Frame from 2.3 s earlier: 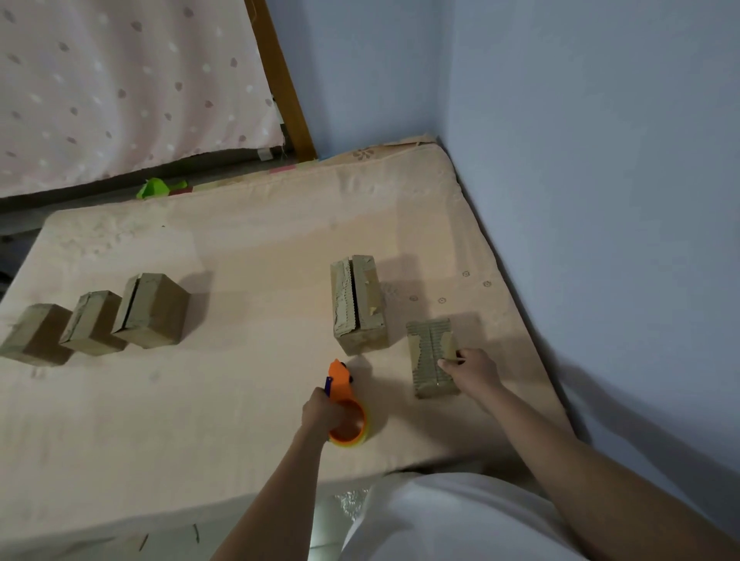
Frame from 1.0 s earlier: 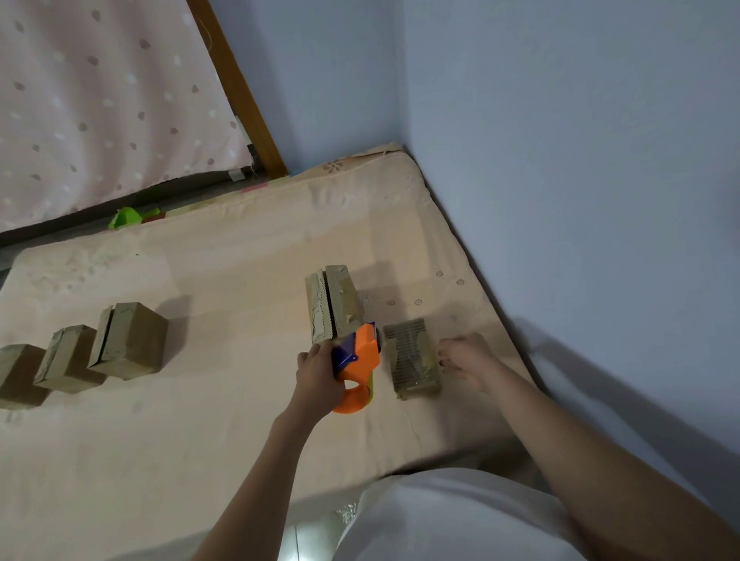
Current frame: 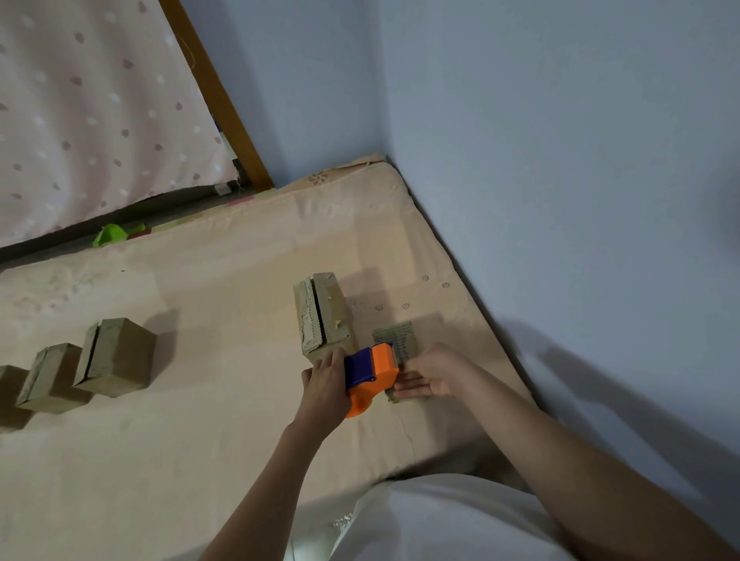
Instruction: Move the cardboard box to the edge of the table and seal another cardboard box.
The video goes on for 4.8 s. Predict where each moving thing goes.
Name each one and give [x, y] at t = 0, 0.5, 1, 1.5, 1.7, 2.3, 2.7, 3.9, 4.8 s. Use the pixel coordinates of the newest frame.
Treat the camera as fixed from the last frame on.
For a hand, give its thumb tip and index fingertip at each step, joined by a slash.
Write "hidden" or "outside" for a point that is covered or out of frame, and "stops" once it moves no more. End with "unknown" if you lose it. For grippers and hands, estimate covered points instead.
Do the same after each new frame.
orange and blue tape dispenser: [363, 377] [367, 378] [372, 378] [354, 389] [341, 388] [340, 394] stops
left hand: [351, 384]/[348, 361] [362, 381]/[350, 357] [366, 388]/[353, 361] [348, 410]/[334, 379] [334, 399]/[322, 375] [331, 413]/[321, 386] [326, 422]/[320, 392] [333, 413]/[323, 388] [332, 414]/[324, 388]
right hand: [398, 375]/[397, 376] [407, 370]/[407, 370] [423, 368]/[423, 369] [445, 373]/[446, 372] [442, 371]/[447, 375] [439, 375]/[444, 378] [438, 375]/[440, 379] [449, 359]/[454, 365] [417, 370]/[425, 369]

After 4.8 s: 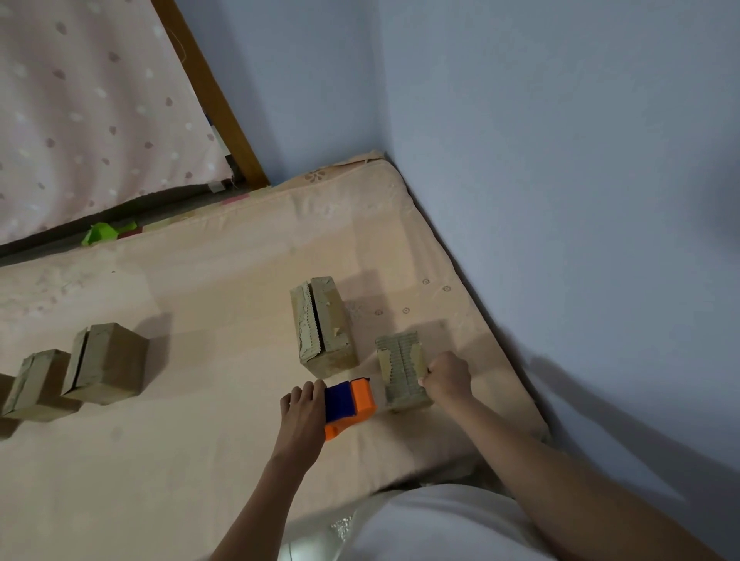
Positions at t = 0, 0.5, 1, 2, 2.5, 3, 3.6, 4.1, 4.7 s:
orange and blue tape dispenser: [342, 407] [340, 411] [334, 412] [334, 413] [345, 402] [330, 415] [319, 416] stops
left hand: [331, 425]/[323, 397] [328, 424]/[322, 398] [313, 442]/[317, 401] [310, 425]/[315, 386] [322, 406]/[331, 372] [306, 417]/[309, 408] [375, 387]/[366, 386] [389, 386]/[389, 388] [395, 383]/[392, 393]
right hand: [419, 380]/[427, 378] [393, 390]/[410, 375] [396, 390]/[417, 377] [394, 390]/[417, 378] [395, 390]/[412, 379] [397, 390]/[420, 381] [398, 388]/[418, 382] [402, 383]/[421, 381] [405, 385]/[425, 384]

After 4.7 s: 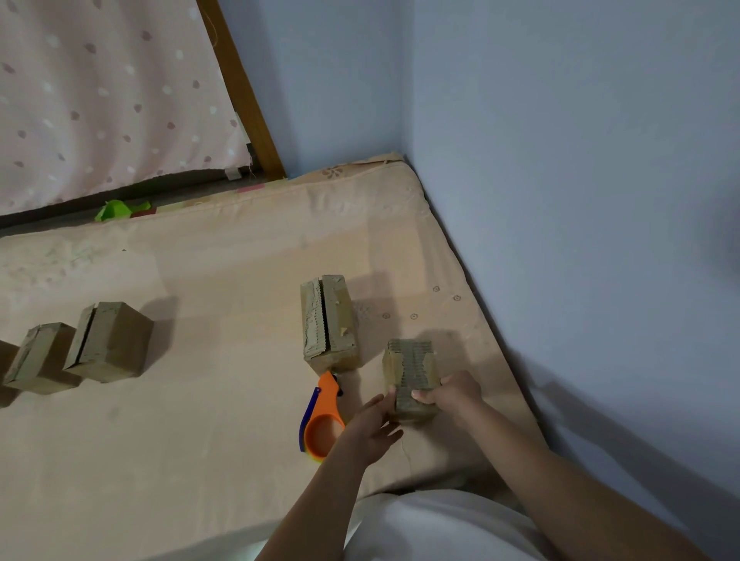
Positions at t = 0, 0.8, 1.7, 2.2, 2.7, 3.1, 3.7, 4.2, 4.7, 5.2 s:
small cardboard box with torn top: [412, 378] [412, 377] [407, 395] stops
left hand: [399, 389]/[395, 399] [390, 381]/[390, 392] [376, 378]/[382, 369] [377, 374]/[378, 367] [378, 373]/[379, 367] [381, 368]/[379, 370] [378, 381]/[378, 374] [382, 374]/[380, 374] [381, 354]/[383, 370] [383, 371]/[383, 372]
right hand: [409, 392]/[428, 393] [408, 379]/[424, 382] [430, 366]/[423, 359] [423, 367]/[420, 361] [422, 364]/[417, 360] [420, 361]/[417, 363] [417, 369]/[417, 360] [419, 367]/[418, 361] [419, 345]/[424, 361] [413, 366]/[418, 367]

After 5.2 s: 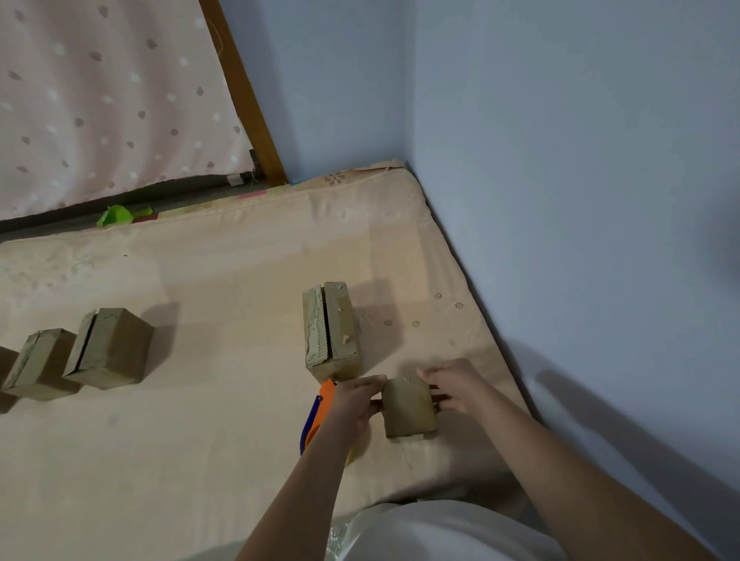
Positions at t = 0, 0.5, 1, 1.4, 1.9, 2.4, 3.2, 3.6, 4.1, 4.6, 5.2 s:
small cardboard box with torn top: [409, 407] [414, 409] [410, 404] [411, 408] [405, 368] [404, 386] [404, 392] [424, 408] [411, 413] [410, 400] [411, 400]
left hand: [386, 380]/[385, 380] [397, 365]/[395, 376] [384, 374]/[382, 381] [387, 375]/[383, 384] [387, 361]/[380, 349] [411, 424]/[385, 390] [407, 413]/[384, 360] [409, 405]/[417, 365] [405, 407]/[390, 400] [402, 401]/[392, 397] [410, 415]/[396, 402]
right hand: [415, 374]/[421, 376] [409, 362]/[421, 375] [429, 371]/[423, 378] [419, 377]/[425, 378] [423, 367]/[429, 356] [409, 420]/[410, 396] [409, 411]/[415, 409] [444, 393]/[430, 383] [433, 378]/[423, 409] [417, 404]/[416, 395] [417, 399]/[418, 403]

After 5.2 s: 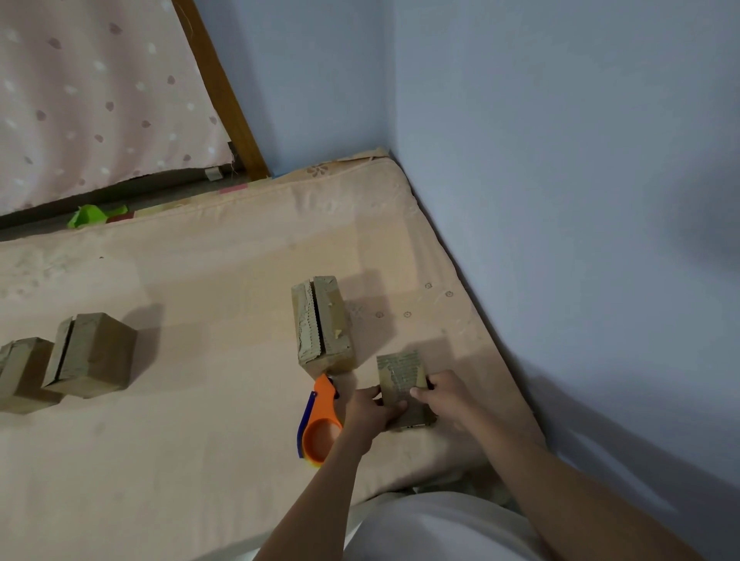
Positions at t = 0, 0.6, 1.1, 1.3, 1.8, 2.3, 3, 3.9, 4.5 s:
orange and blue tape dispenser: [320, 420] [320, 420] [327, 423] [325, 423] [334, 431] [355, 410] [377, 409] [369, 419] [348, 430]
left hand: [406, 405]/[392, 393] [395, 395]/[391, 390] [319, 425]/[305, 405] [308, 433]/[307, 423] [320, 436]/[317, 425] [334, 412]/[340, 399] [356, 408]/[356, 384] [357, 448]/[345, 410] [332, 456]/[326, 426]
right hand: [412, 389]/[414, 392] [408, 395]/[408, 386] [407, 396]/[408, 390] [408, 396]/[409, 389] [406, 399]/[411, 392] [416, 365]/[421, 368] [410, 392]/[408, 393] [436, 402]/[439, 404] [444, 406]/[449, 409]

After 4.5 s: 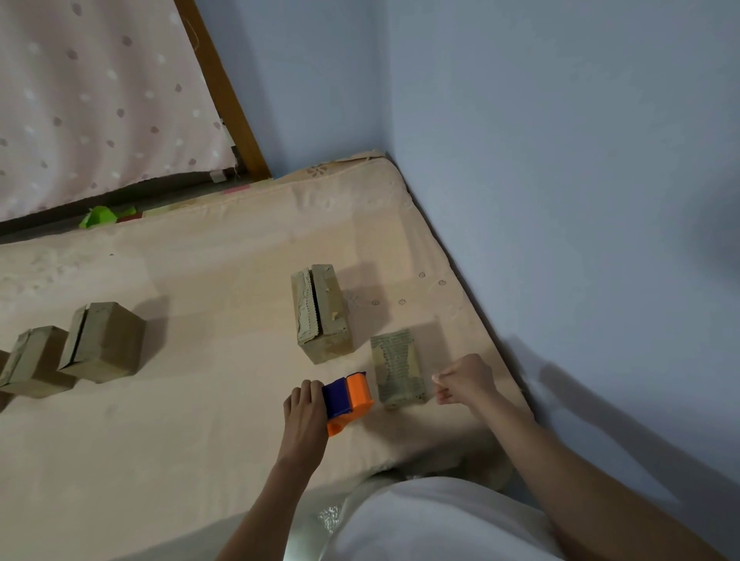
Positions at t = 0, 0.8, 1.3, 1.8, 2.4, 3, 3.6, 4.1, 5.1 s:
left hand: [330, 431]/[324, 402] [322, 440]/[324, 401] [323, 444]/[327, 402] [325, 447]/[328, 403] [331, 441]/[332, 401] [332, 434]/[334, 402] [325, 441]/[324, 406] [343, 426]/[320, 405] [319, 411]/[323, 379]
right hand: [434, 380]/[439, 382] [431, 380]/[433, 391] [432, 380]/[440, 393] [405, 373]/[419, 376] [411, 378]/[423, 377] [396, 385]/[409, 375] stops

